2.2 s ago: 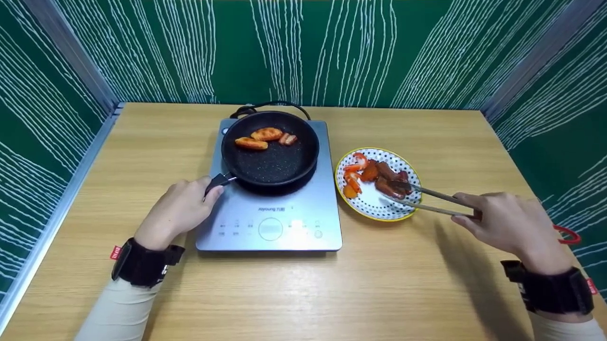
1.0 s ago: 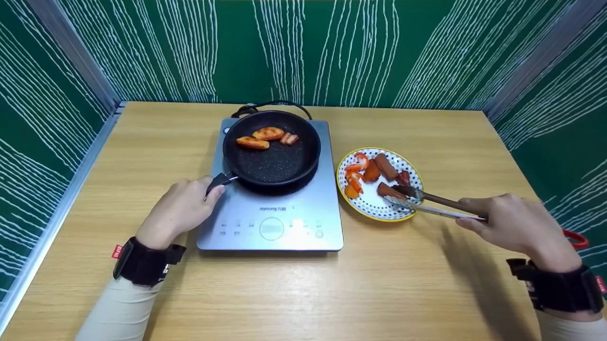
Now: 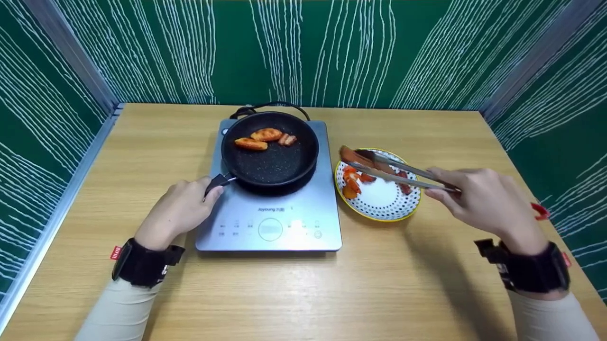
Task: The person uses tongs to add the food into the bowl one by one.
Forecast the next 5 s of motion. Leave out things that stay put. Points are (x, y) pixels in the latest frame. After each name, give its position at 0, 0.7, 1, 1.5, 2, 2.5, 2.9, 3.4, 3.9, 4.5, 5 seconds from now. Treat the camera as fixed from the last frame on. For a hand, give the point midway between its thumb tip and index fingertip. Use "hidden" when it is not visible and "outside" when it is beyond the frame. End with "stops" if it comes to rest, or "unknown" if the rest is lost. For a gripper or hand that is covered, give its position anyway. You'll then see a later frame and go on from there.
metal tongs with red loop: (429, 181) (363, 150) (352, 146) (342, 147) (339, 145) (341, 145) (340, 147) (366, 150) (425, 167) (451, 175) (452, 180)
brown sausage piece: (356, 157) (290, 141) (285, 144) stops
right hand: (436, 183) (368, 149) (356, 147) (348, 147) (346, 145) (350, 144) (348, 147) (372, 150) (430, 165) (457, 176) (456, 181)

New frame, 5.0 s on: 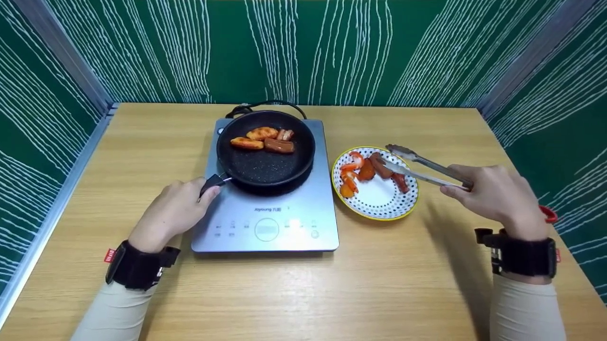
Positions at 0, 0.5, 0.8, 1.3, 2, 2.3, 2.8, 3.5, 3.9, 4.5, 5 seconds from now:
metal tongs with red loop: (450, 178) (442, 182) (441, 182) (440, 182) (440, 181) (443, 177) (426, 164) (338, 158) (311, 158) (302, 157) (303, 158)
brown sausage piece: (380, 166) (381, 165) (380, 164) (381, 163) (383, 161) (386, 156) (363, 136) (273, 148) (249, 153) stops
right hand: (453, 180) (443, 183) (442, 183) (442, 183) (444, 183) (449, 180) (434, 163) (352, 161) (316, 156) (309, 153) (306, 156)

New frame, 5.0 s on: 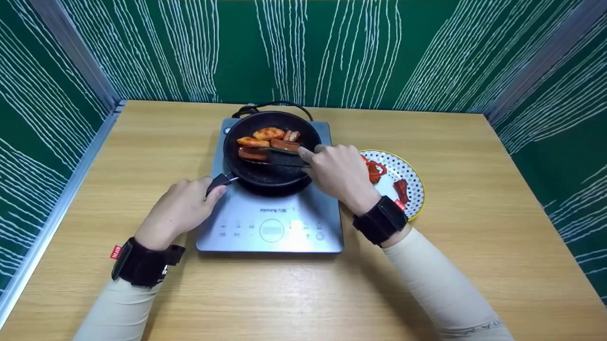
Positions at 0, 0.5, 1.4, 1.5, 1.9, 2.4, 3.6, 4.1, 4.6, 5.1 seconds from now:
metal tongs with red loop: (309, 160) (317, 159) (415, 170) (423, 173) (435, 186) (434, 196) (430, 203) (436, 204) stops
right hand: (313, 158) (319, 156) (422, 171) (429, 172) (443, 185) (446, 195) (439, 201) (445, 206) stops

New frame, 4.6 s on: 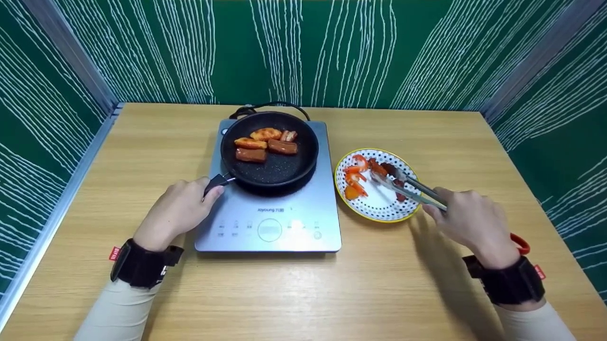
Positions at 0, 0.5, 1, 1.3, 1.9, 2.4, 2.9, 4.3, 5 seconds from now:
metal tongs with red loop: (432, 199) (434, 198) (439, 197) (441, 196) (386, 170) (337, 162) (332, 162) (345, 156) (347, 155)
orange-brown chicken drumette: (377, 169) (378, 169) (387, 173) (387, 173) (324, 145) (283, 147) (281, 151) (280, 158) (280, 158)
right hand: (441, 202) (441, 199) (448, 201) (450, 200) (395, 178) (345, 165) (339, 165) (353, 159) (354, 160)

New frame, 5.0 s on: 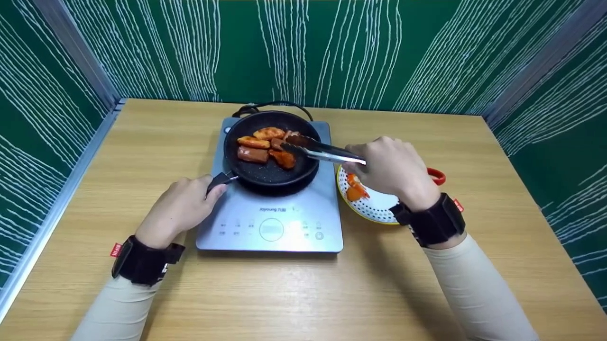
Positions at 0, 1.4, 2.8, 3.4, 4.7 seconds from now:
metal tongs with red loop: (351, 156) (437, 175) (420, 183) (424, 182) (434, 178)
red and white shrimp: (360, 167) (360, 167) (361, 166) (371, 168) (376, 165)
right hand: (358, 162) (442, 174) (425, 184) (431, 184) (438, 182)

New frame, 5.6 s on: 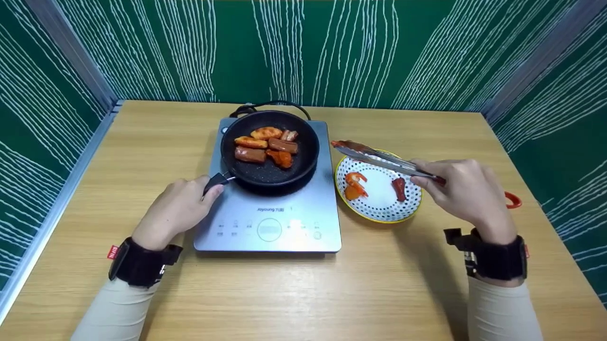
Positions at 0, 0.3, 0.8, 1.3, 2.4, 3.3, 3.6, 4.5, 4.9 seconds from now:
metal tongs with red loop: (414, 170) (384, 165) (336, 163) (314, 167) (316, 162) (429, 182) (443, 193) (432, 207) (428, 208)
red and white shrimp: (343, 147) (314, 143) (266, 148) (252, 161) (252, 170) stops
right hand: (422, 170) (395, 166) (345, 166) (320, 165) (326, 165) (439, 183) (451, 195) (445, 211) (441, 212)

